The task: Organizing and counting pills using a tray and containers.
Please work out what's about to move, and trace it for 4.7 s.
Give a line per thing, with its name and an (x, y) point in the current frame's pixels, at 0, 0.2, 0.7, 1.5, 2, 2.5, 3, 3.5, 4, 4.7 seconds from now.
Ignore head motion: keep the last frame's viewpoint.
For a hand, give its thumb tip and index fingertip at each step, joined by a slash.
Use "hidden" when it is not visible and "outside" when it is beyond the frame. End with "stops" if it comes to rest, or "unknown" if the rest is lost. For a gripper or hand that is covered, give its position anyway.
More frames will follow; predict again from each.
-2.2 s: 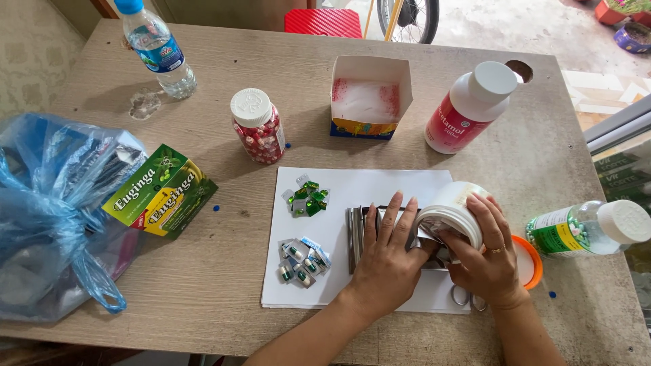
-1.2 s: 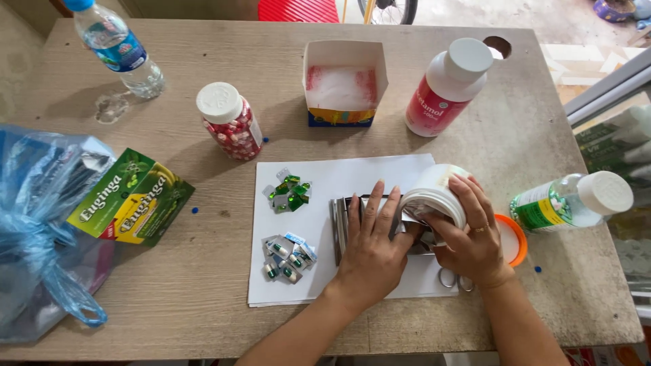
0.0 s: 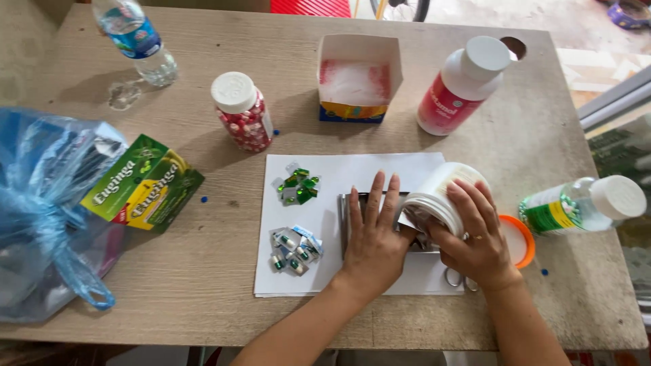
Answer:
white plastic pill jar: (444, 199) (448, 197) (442, 198) (446, 192) (437, 193) (450, 186) (463, 181) stops
left hand: (412, 231)/(416, 222) (407, 230)/(405, 238) (397, 230)/(397, 235) (396, 230)/(404, 224) (387, 234)/(401, 233) (384, 234)/(400, 231) (385, 225)/(397, 216) (391, 219)/(389, 214) (397, 219)/(393, 218) (399, 221)/(396, 204)
right hand: (427, 223)/(430, 226) (428, 224)/(435, 229) (427, 223)/(427, 227) (421, 222)/(422, 219) (419, 224)/(417, 223) (430, 213)/(428, 215) (438, 206)/(440, 202) (443, 203)/(443, 200) stops

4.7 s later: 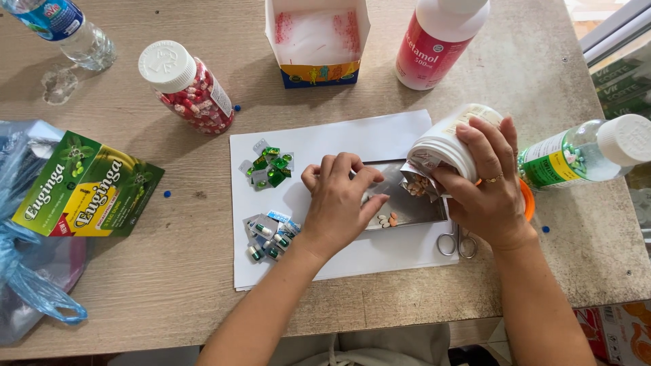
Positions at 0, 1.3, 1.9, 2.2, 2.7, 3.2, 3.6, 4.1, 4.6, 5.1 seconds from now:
white plastic pill jar: (456, 144) (456, 144) (454, 146) (447, 151) (443, 153) (443, 158) (452, 146) (453, 146) (454, 149) (407, 191)
left hand: (386, 202)/(380, 184) (369, 215)/(400, 206) (396, 218)/(400, 202) (393, 208)/(410, 191) (393, 205)/(400, 197) (395, 213)/(400, 206) (390, 224)/(380, 215) (363, 221)/(374, 198) (367, 222)/(381, 186) (412, 240)/(368, 159)
right hand: (431, 174)/(434, 172) (427, 177)/(436, 171) (430, 176)/(433, 173) (422, 184)/(427, 179) (417, 188)/(423, 183) (423, 188)/(420, 184) (428, 179)/(430, 174) (429, 177)/(432, 173) (432, 180)/(439, 172) (421, 227)/(428, 170)

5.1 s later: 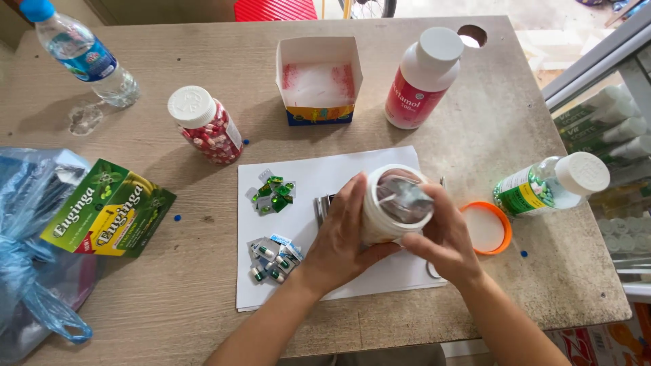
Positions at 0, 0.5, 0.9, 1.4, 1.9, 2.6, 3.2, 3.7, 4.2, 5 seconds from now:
white plastic pill jar: (395, 206) (370, 202) (341, 193) (351, 196) (362, 215) (375, 241) (364, 214) (375, 216) (378, 215) (475, 157)
orange jar lid: (483, 228) (483, 228) (457, 224) (471, 168) (386, 198) (396, 218) (390, 202) (411, 203) (413, 202) (491, 146)
left hand: (400, 251)/(360, 178) (381, 240)/(346, 173) (367, 224)/(310, 159) (376, 230)/(325, 165) (383, 251)/(352, 180) (368, 265)/(375, 198) (384, 251)/(360, 183) (380, 247)/(360, 184) (392, 260)/(354, 192) (325, 186)/(323, 172)
right hand: (407, 238)/(412, 189) (393, 216)/(383, 168) (444, 250)/(443, 191) (464, 180)/(482, 144) (393, 231)/(386, 184) (426, 258)/(399, 218) (401, 226)/(391, 163) (423, 231)/(411, 171) (429, 227)/(418, 171) (453, 149)/(478, 128)

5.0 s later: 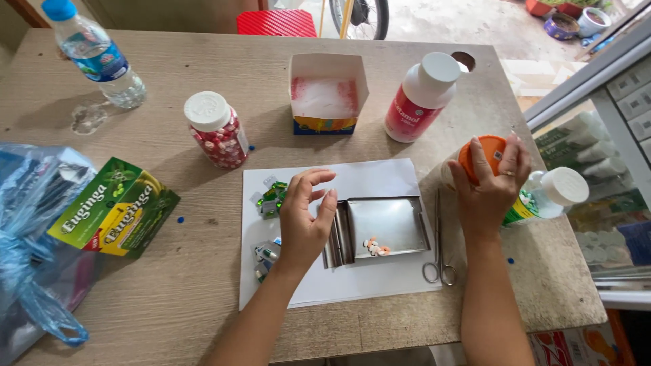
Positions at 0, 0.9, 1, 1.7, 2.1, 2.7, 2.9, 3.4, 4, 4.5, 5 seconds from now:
left hand: (333, 191)/(332, 177) (240, 161)/(237, 153) (237, 161)/(234, 152) (282, 169)/(285, 173) (354, 214)/(350, 200) (345, 208)/(344, 196) (344, 207)/(344, 197) (337, 200)/(337, 190) (333, 198)/(335, 188) (338, 198)/(332, 196) (340, 200)/(332, 197)
right hand: (450, 161)/(474, 143) (420, 179)/(418, 170) (420, 178)/(417, 170) (415, 178)/(412, 171) (412, 178)/(410, 170) stops

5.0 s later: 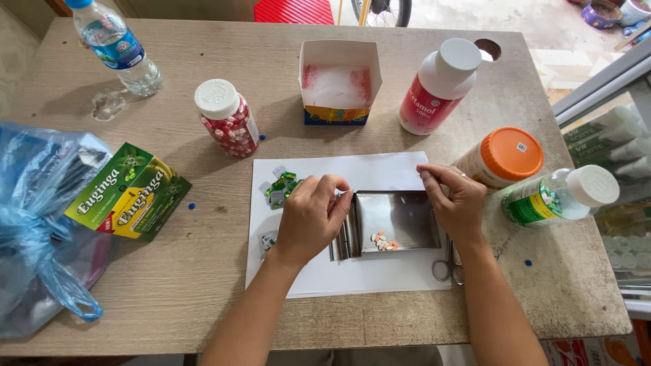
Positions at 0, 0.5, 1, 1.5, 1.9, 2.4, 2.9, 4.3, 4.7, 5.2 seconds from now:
left hand: (350, 193)/(342, 189) (349, 195)/(343, 195) (347, 192)/(349, 163) (347, 191)/(341, 151) (347, 191)/(343, 153) (348, 191)/(345, 153) (348, 192)/(343, 152) (245, 140)/(254, 143) (197, 145)/(200, 149) (200, 149)/(190, 137)

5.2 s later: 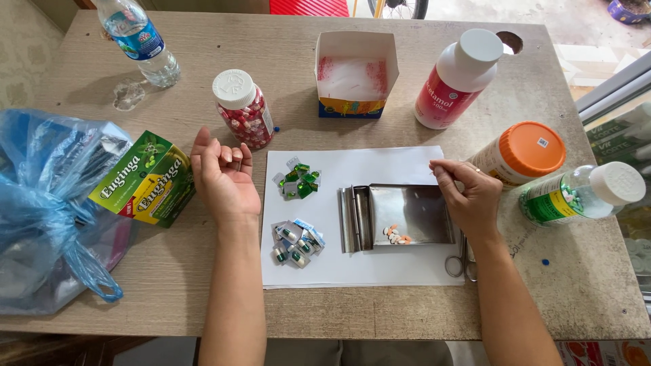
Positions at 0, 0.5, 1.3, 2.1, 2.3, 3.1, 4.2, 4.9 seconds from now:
clear bottle of red and white capsules: (243, 110) (243, 110) (243, 110) (243, 110) (243, 110) (243, 110) (243, 110) (366, 170)
left hand: (216, 142)/(206, 131) (225, 142)/(204, 129) (230, 136)/(231, 141) (228, 136)/(232, 140) (229, 135)/(231, 143) (233, 137)/(234, 142) (232, 123)/(202, 106) (393, 199)/(324, 95)
right hand: (438, 168)/(435, 160) (437, 167)/(434, 160) (435, 168)/(433, 161) (436, 168)/(432, 161) (435, 168)/(432, 160) (435, 168)/(432, 161) (434, 171)/(432, 164) (436, 210)/(433, 154)

